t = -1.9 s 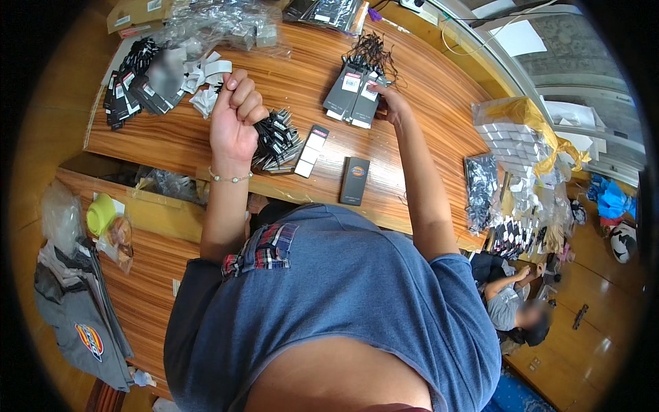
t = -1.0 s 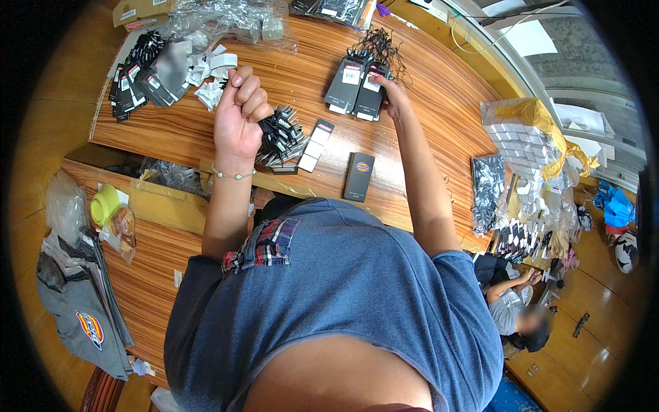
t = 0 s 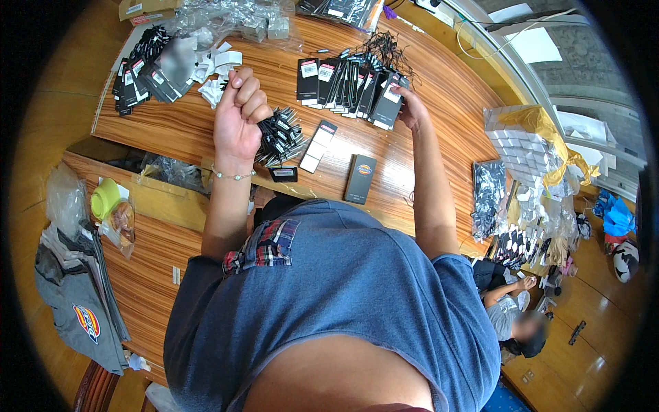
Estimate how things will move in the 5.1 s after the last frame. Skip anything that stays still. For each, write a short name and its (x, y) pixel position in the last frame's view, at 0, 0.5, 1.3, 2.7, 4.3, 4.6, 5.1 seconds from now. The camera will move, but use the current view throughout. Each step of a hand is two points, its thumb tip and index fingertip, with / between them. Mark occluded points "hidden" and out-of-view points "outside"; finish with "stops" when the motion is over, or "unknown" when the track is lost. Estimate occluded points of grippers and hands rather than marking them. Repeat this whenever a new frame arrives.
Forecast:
large bunch of black stringed hang tags: (278, 136) (279, 140) (281, 146) (312, 207) (287, 182) (291, 179) (262, 172)
stack of black stringed hang tags: (389, 101) (393, 89) (395, 88) (400, 54) (389, 206) (394, 213) (374, 206)
right hand: (393, 90)/(395, 88) (392, 106)/(411, 87) (391, 102)/(393, 81) (357, 22)/(365, 23) (390, 210)/(377, 133) (394, 222)/(378, 148) (397, 210)/(375, 140)

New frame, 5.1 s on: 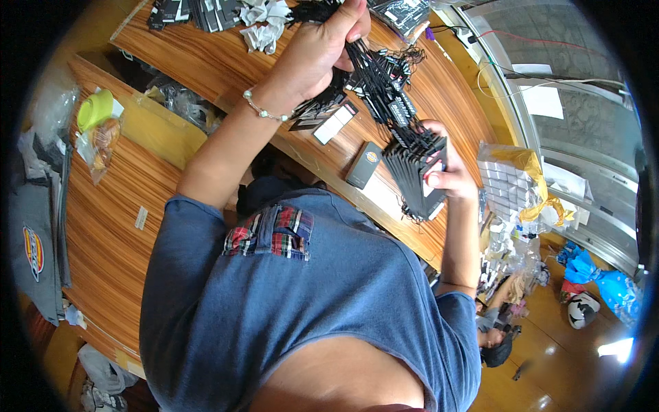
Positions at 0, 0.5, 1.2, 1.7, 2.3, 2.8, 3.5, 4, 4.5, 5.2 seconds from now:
large bunch of black stringed hang tags: (321, 101) (340, 73) (359, 95) (370, 109) (370, 116) (351, 112) (333, 116) (336, 132) (336, 140) (325, 149)
stack of black stringed hang tags: (415, 167) (385, 108) hidden hidden hidden hidden hidden hidden hidden hidden
left hand: outside/(351, 35) outside/(434, 21) (507, 1)/(435, 21) (505, 5)/(445, 34) outside/(392, 30) outside/(369, 26) (368, 16)/(348, 38) (302, 32)/(309, 45) (320, 74)/(349, 104) (349, 62)/(349, 105)
right hand: (427, 180)/(414, 121) (392, 145)/(397, 68) (391, 71)/(419, 22) (387, 54)/(401, 10) (371, 59)/(357, 60) (364, 40)/(365, 67) (348, 48)/(353, 74) (355, 61)/(359, 86) (331, 78)/(340, 104) (329, 97)/(328, 125)

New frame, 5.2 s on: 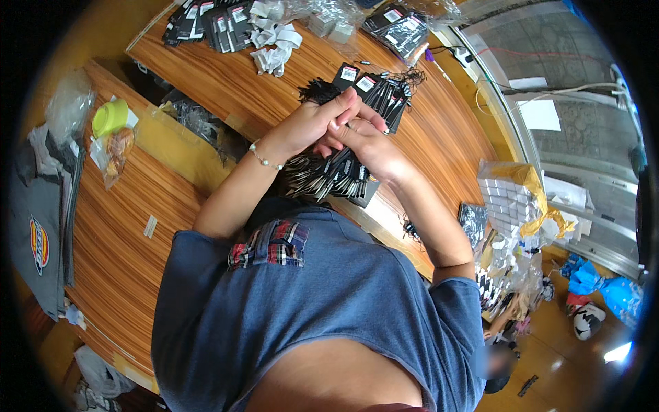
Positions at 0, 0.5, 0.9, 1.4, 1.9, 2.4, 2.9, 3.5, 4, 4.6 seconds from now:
large bunch of black stringed hang tags: (327, 168) (341, 173) (313, 100) (258, 77) (232, 86) (243, 91) (253, 94) (256, 95) (259, 97) (263, 98)
left hand: (349, 87)/(350, 127) (388, 122)/(386, 155) (280, 5)/(280, 66) (230, 18)/(230, 67) (213, 34)/(215, 83) (227, 38)/(225, 86) (238, 40)/(232, 90) (242, 41)/(235, 90) (247, 42)/(238, 91) (253, 43)/(244, 90)
right hand: (332, 120)/(331, 146) (354, 166)/(345, 120) (383, 102)/(393, 102) (359, 94)/(394, 104) (358, 92)/(395, 101) (368, 90)/(390, 93) (366, 88)/(388, 90) (368, 97)/(387, 97) stops

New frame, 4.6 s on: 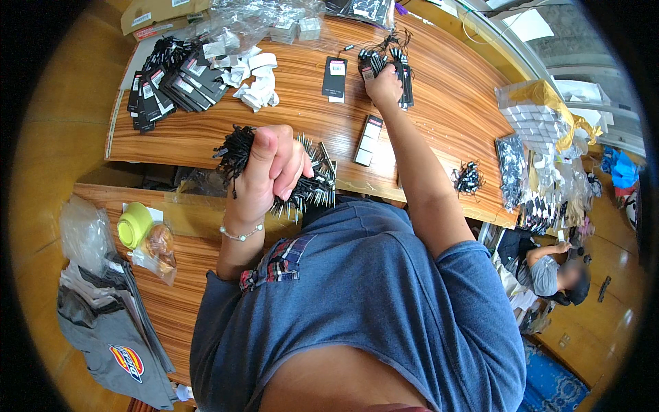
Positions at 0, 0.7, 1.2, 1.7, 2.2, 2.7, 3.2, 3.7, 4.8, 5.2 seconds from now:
large bunch of black stringed hang tags: (304, 178) (307, 176) (312, 173) (320, 167) (328, 163) (328, 162) (335, 175) (344, 178) (357, 154) (361, 159)
stack of black stringed hang tags: (385, 74) (392, 69) (396, 71) (396, 68) (392, 67) (372, 67) (370, 65) (379, 65) (481, 109) (498, 98)
left hand: (256, 127)/(274, 174) (261, 124)/(278, 172) (267, 120)/(281, 170) unknown
right hand: (372, 80)/(389, 72) (381, 83)/(406, 76) (380, 85)/(417, 87) (386, 83)/(415, 80) (384, 81)/(409, 74) (376, 89)/(392, 72) (368, 83)/(389, 62) (384, 85)/(393, 53) (514, 129)/(486, 80) (525, 129)/(496, 74)

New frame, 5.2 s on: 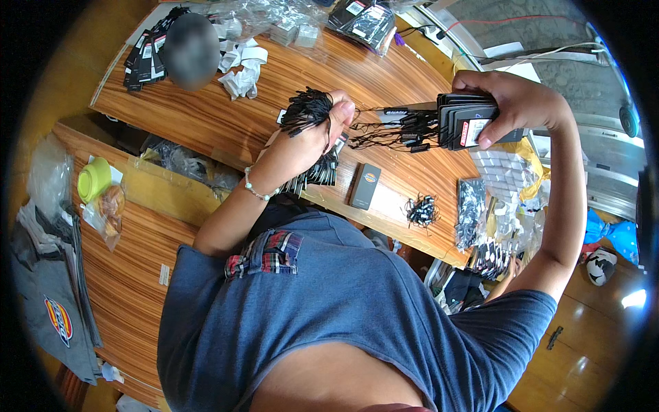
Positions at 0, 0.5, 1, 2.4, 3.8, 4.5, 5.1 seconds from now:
large bunch of black stringed hang tags: (312, 154) (314, 157) (320, 177) (373, 162) (384, 142) (386, 147) (425, 140)
stack of black stringed hang tags: (460, 122) (465, 97) (407, 103) (393, 112) (393, 107) (393, 116) (389, 117)
left hand: (351, 102)/(347, 127) (336, 97)/(357, 111) (331, 132)/(354, 139) (396, 131)/(402, 143) (400, 118)/(407, 130) (408, 121)/(413, 136) (447, 119)/(443, 134)
right hand: (483, 152)/(464, 100) (480, 118)/(467, 86) (409, 117)/(421, 97) (397, 127)/(402, 97) (404, 125)/(398, 96) (398, 134)/(400, 112) (394, 134)/(399, 110)

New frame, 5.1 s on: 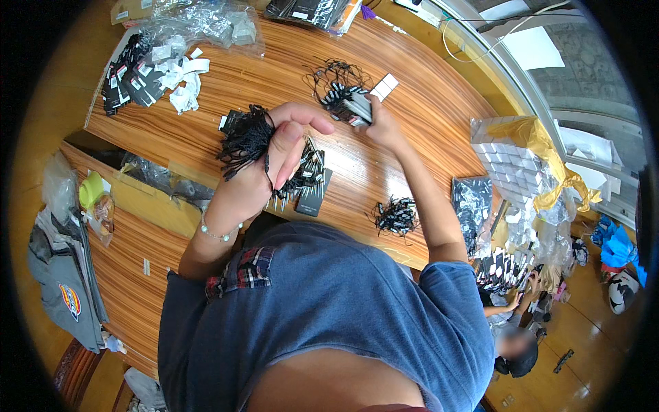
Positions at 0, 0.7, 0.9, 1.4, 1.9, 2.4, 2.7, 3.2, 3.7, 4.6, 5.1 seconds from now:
large bunch of black stringed hang tags: (268, 157) (265, 161) (265, 164) (264, 173) (266, 176) (272, 173) (255, 174) (223, 180) (224, 177) (269, 176) (263, 186)
stack of black stringed hang tags: (352, 106) (373, 110) (373, 107) (372, 111) (386, 95) (388, 87) (396, 71) (369, 33) (370, 64) (356, 159) (349, 186)
right hand: (360, 126)/(366, 96) (397, 124)/(378, 86) (398, 125)/(384, 91) (388, 124)/(388, 98) (382, 114)/(389, 89) (376, 105)/(390, 81) (411, 79)/(403, 54) (393, 34)/(364, 8) (382, 75)/(364, 65) (373, 182)/(342, 153) (369, 173)/(332, 173)

